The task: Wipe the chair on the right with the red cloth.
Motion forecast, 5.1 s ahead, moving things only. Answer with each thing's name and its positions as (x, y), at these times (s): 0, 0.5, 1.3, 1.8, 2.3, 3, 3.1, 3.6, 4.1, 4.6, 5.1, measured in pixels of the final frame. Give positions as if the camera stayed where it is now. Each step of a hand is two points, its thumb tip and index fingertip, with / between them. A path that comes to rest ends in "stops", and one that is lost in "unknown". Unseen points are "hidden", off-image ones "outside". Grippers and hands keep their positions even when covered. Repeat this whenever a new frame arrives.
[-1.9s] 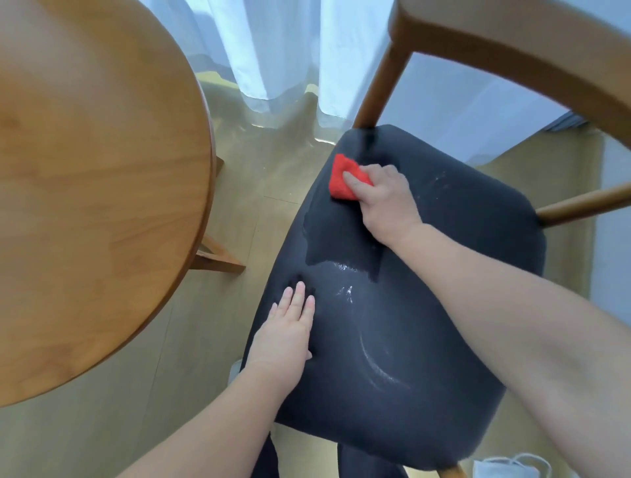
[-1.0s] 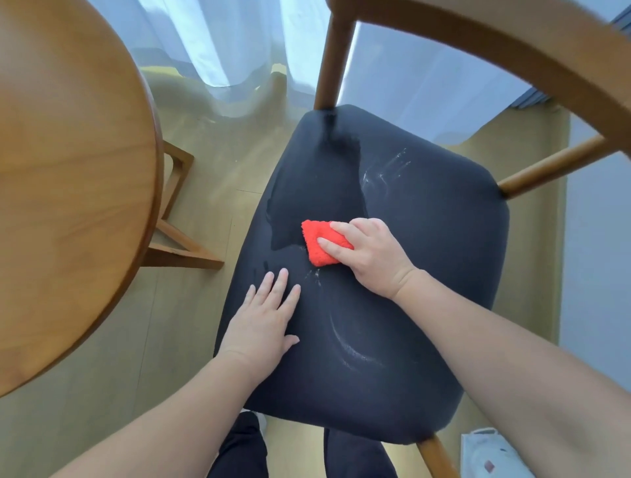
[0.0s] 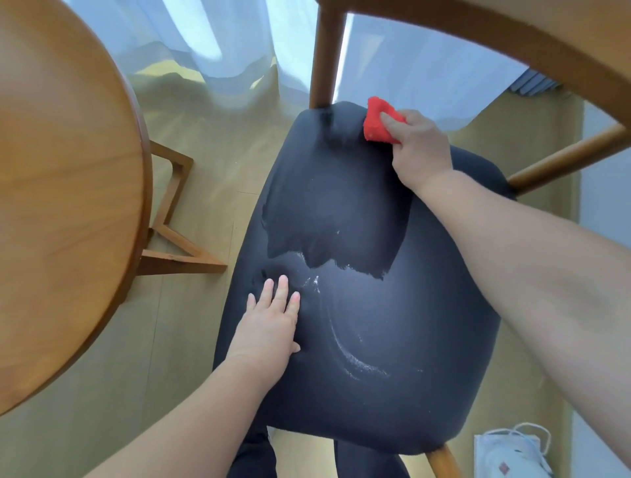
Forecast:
red cloth: (381, 121) (354, 264) (418, 165) (447, 145) (424, 270) (462, 230) (463, 228) (492, 175) (504, 218) (462, 309) (512, 372)
left hand: (297, 334)/(295, 283) (300, 334)/(296, 281) (321, 351)/(342, 306) (329, 360)/(348, 313) (328, 376)/(351, 328) (342, 356)/(366, 316) (345, 357)/(368, 317) (404, 372)/(424, 323) (369, 398)/(383, 344) (340, 396)/(356, 331) outside/(186, 464)
right hand: (396, 136)/(381, 112) (384, 271)/(356, 262) (434, 167)/(425, 155) (465, 171)/(449, 139) (445, 294)/(432, 267) (495, 244)/(472, 218) (494, 241)/(471, 216) (512, 194)/(505, 158) (512, 249)/(508, 214) (476, 342)/(468, 301) (555, 428)/(523, 340)

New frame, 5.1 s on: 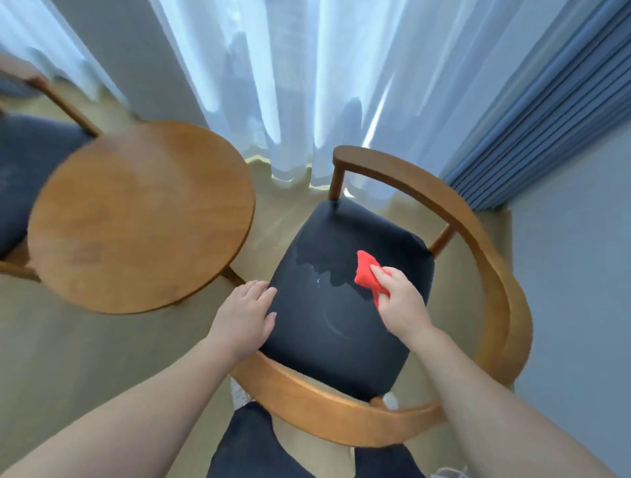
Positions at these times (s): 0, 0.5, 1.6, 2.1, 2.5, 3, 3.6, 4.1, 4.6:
red cloth: (369, 272) (349, 275) (288, 256) (333, 301) (314, 287) (286, 272) (322, 329) (275, 301) (269, 298)
left hand: (275, 311)/(273, 288) (265, 365)/(237, 350) (271, 358)/(241, 349) (273, 359)/(241, 347) (273, 361)/(240, 348) (272, 360)/(239, 347) (272, 360)/(239, 347) (272, 359)/(240, 346) (264, 363)/(239, 350)
right hand: (378, 288)/(373, 264) (367, 283)/(349, 269) (306, 257)/(290, 256) (350, 300)/(332, 304) (331, 284)/(317, 288) (306, 273)/(288, 273) (336, 317)/(320, 327) (293, 294)/(276, 298) (290, 296)/(270, 298)

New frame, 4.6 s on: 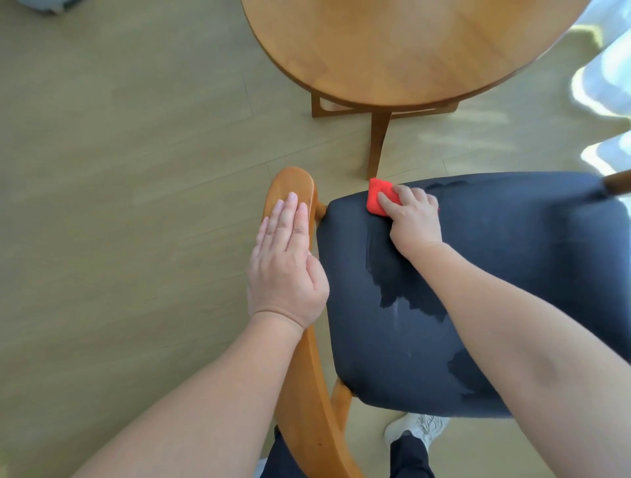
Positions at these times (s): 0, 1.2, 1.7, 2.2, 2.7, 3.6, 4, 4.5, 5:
red cloth: (383, 197) (344, 226) (350, 199) (351, 261) (347, 292) (339, 295) (340, 300) (370, 379) (349, 330)
left hand: (302, 247)/(299, 202) (299, 247)/(298, 201) (300, 248)/(300, 204) (301, 249)/(300, 205) (303, 251)/(301, 206) (304, 379)/(296, 328) (300, 384)/(298, 329) stops
right hand: (402, 222)/(384, 198) (369, 239)/(348, 223) (362, 215)/(347, 194) (337, 292)/(317, 275) (351, 311)/(323, 298) (356, 307)/(323, 291) (349, 315)/(322, 298) (392, 409)/(360, 396) (377, 334)/(349, 327)

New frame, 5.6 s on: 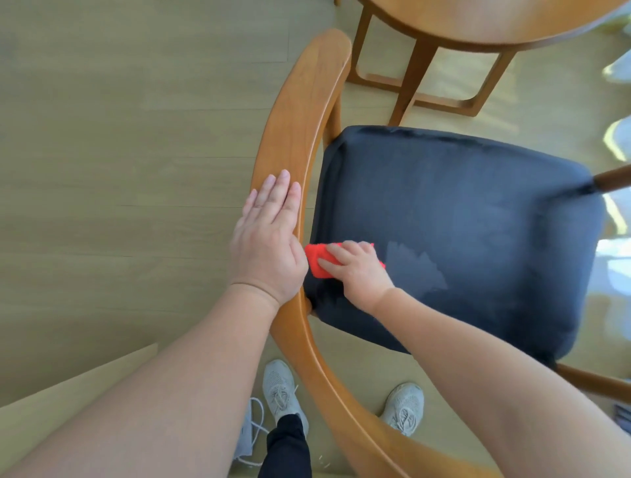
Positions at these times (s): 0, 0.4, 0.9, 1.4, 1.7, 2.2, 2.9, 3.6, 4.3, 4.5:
red cloth: (327, 259) (349, 320) (388, 234) (394, 317) (374, 318) (432, 346) (443, 315) (480, 293) (427, 72) outside
left hand: (283, 223)/(293, 182) (298, 231)/(308, 196) (298, 231)/(311, 201) (298, 233)/(312, 205) (297, 231)/(310, 204) (294, 231)/(309, 204) (292, 233)/(309, 205) (374, 235)/(402, 170) (407, 30)/(421, 5) outside
right hand: (345, 287)/(322, 266) (370, 347)/(344, 336) (414, 246)/(390, 240) (428, 340)/(395, 325) (403, 327)/(374, 322) (468, 377)/(455, 380) (484, 339)/(445, 328) (497, 296)/(492, 254) (495, 28)/(512, 35) (337, 5)/outside

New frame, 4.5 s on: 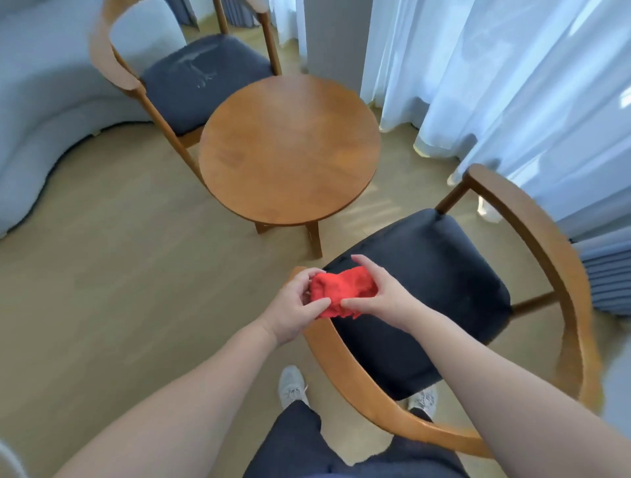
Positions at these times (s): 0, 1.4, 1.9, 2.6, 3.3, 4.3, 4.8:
red cloth: (341, 292) (294, 291) (308, 321) (343, 378) (411, 430) (530, 431) (490, 432)
left hand: (328, 303)/(329, 278) (264, 291)/(271, 284) (273, 295)/(282, 290) (311, 325)/(319, 320) (361, 353)/(370, 351) (401, 380)/(391, 381) (402, 379)/(391, 379)
right hand: (338, 302)/(347, 260) (291, 272)/(320, 268) (305, 308)/(328, 304) (336, 367)/(358, 358) (396, 425)/(412, 412) (506, 415)/(518, 429) (450, 414)/(472, 435)

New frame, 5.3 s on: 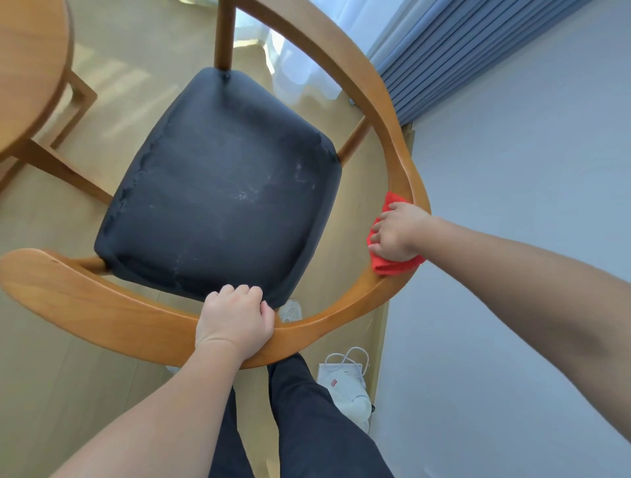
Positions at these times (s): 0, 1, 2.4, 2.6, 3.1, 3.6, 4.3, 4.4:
red cloth: (392, 237) (400, 245) (372, 123) (365, 112) (338, 71) (311, 46) (265, 12) (252, 5)
left hand: (268, 299)/(258, 304) (271, 300)/(262, 306) (247, 189)/(247, 183) (240, 178)/(241, 170) (227, 163)/(228, 154) (204, 149)/(204, 137) (185, 147)/(185, 136) (180, 146)/(179, 136)
right hand: (361, 252)/(371, 243) (378, 255)/(392, 223) (363, 133)/(388, 88) (355, 118)/(380, 73) (321, 73)/(343, 25) (294, 51)/outside (249, 16)/outside (235, 9)/outside

